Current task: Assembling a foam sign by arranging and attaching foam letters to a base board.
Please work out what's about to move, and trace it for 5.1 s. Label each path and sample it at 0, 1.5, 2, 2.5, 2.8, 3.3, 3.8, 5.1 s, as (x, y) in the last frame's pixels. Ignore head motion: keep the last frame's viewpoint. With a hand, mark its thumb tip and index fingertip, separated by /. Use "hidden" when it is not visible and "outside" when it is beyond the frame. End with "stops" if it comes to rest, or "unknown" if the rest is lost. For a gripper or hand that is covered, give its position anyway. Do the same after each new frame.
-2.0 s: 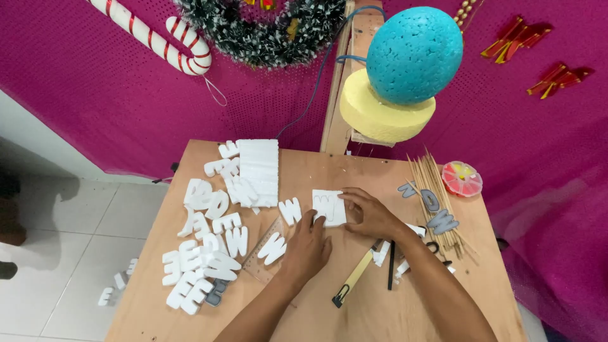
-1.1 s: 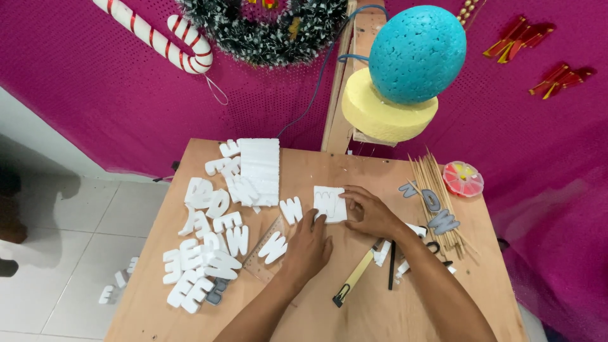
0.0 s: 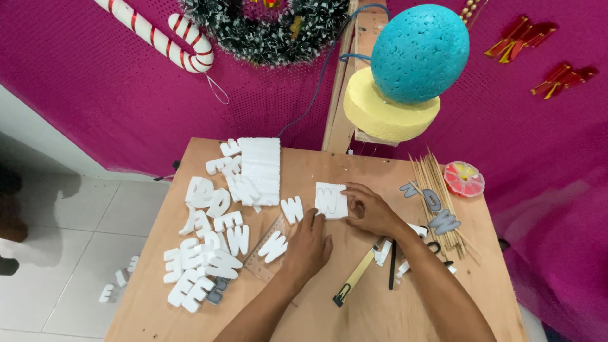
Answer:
white foam block with W cutout: (332, 200) (333, 196) (334, 195) (335, 193) (335, 192) (338, 188) (346, 177) (383, 241)
white foam letter W: (329, 200) (329, 197) (330, 196) (331, 194) (332, 193) (334, 190) (341, 179) (377, 247)
left hand: (327, 239)/(323, 219) (327, 239)/(323, 218) (328, 239)/(323, 218) (327, 239)/(323, 219) (327, 240)/(323, 219) (327, 239)/(323, 218) (327, 239)/(323, 222) (361, 261)/(345, 223)
right hand: (347, 220)/(341, 192) (347, 216)/(344, 189) (348, 215)/(345, 188) (350, 213)/(347, 186) (350, 213)/(348, 185) (351, 210)/(350, 183) (354, 201)/(359, 175) (377, 271)/(405, 250)

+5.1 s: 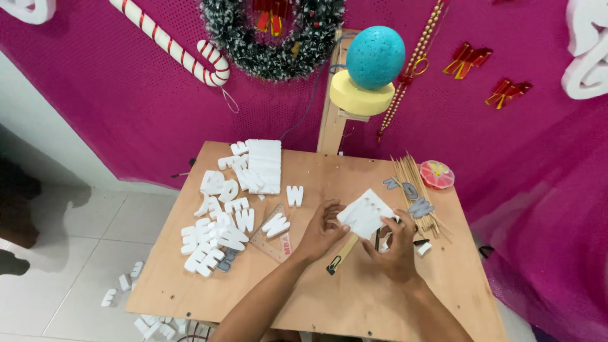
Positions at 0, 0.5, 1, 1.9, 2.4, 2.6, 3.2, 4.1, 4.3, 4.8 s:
white foam block with W cutout: (367, 213) (362, 215) (405, 197) (398, 213) (398, 213) (398, 213) (397, 213) (404, 213) stops
white foam letter W: (362, 218) (354, 223) (341, 215) (338, 216) (341, 218) (346, 223) (344, 219) (349, 247) (352, 233) (340, 192)
left hand: (349, 228)/(336, 200) (346, 227)/(340, 213) (337, 222)/(332, 210) (339, 225)/(330, 216) (341, 227)/(332, 220) (342, 230)/(337, 222) (342, 225)/(336, 214) (347, 239)/(342, 228) (344, 225)/(338, 217) (318, 205)/(315, 190)
right hand: (363, 239)/(384, 218) (362, 241)/(377, 224) (400, 223)/(420, 202) (393, 225)/(401, 206) (392, 226)/(398, 208) (393, 227)/(398, 208) (393, 225)/(397, 210) (355, 255)/(346, 237) (359, 241)/(347, 227) (345, 201)/(342, 187)

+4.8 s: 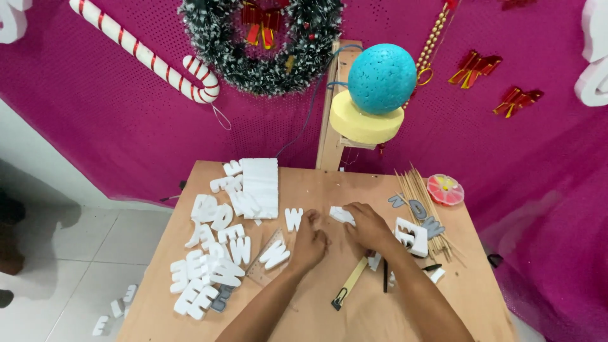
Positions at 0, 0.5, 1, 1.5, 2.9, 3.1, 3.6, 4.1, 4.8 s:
left hand: (319, 233)/(315, 215) (324, 233)/(323, 211) (326, 233)/(327, 213) (326, 235)/(325, 214) (327, 235)/(326, 219) stops

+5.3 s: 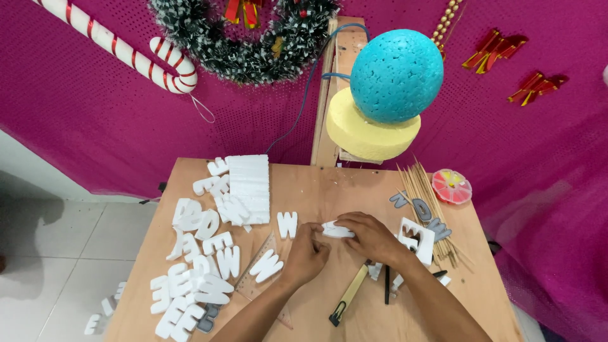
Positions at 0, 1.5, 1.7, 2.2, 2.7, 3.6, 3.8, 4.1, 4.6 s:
white foam letter W: (336, 230) (355, 248) (373, 245) (378, 279) (372, 270) (338, 214) (334, 212) (329, 210) (326, 210)
left hand: (324, 245)/(321, 231) (329, 257)/(328, 253) (327, 243)/(321, 244) (363, 275)/(362, 266) (363, 278)/(359, 264) (309, 246)/(317, 219) (306, 249)/(314, 214) (310, 250)/(314, 213) (313, 250)/(317, 215)
right hand: (346, 239)/(335, 223) (366, 260)/(347, 242) (376, 260)/(366, 237) (383, 287)/(364, 268) (375, 271)/(366, 258) (342, 227)/(340, 212) (338, 226)/(334, 211) (335, 223)/(332, 208) (336, 222)/(330, 208)

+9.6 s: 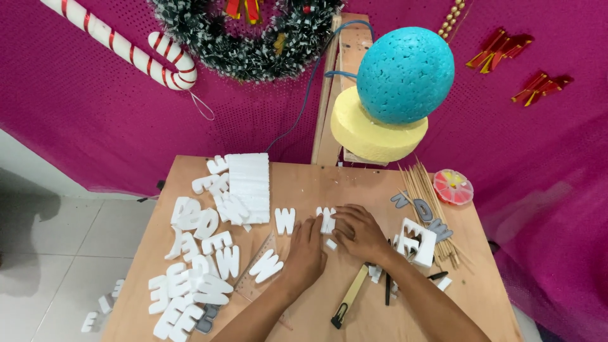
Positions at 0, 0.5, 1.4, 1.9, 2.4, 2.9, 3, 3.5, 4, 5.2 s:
white foam letter W: (326, 219) (325, 220) (325, 218) (325, 217) (325, 214) (325, 213) (325, 213) (324, 210) (334, 201) (357, 216)
left hand: (314, 250)/(320, 218) (314, 250)/(321, 218) (314, 250)/(321, 218) (314, 251)/(321, 218) (315, 250)/(321, 218) (314, 251)/(321, 217) (314, 251)/(321, 218) (314, 252)/(320, 217) (316, 245)/(317, 217) (299, 237)/(303, 232)
right hand: (334, 232)/(331, 216) (334, 233)/(332, 217) (333, 233)/(331, 215) (333, 231)/(330, 213) (334, 227)/(330, 212) (334, 226)/(330, 211) (333, 226)/(330, 210) (332, 222)/(329, 207) (339, 215)/(339, 194) (362, 228)/(359, 208)

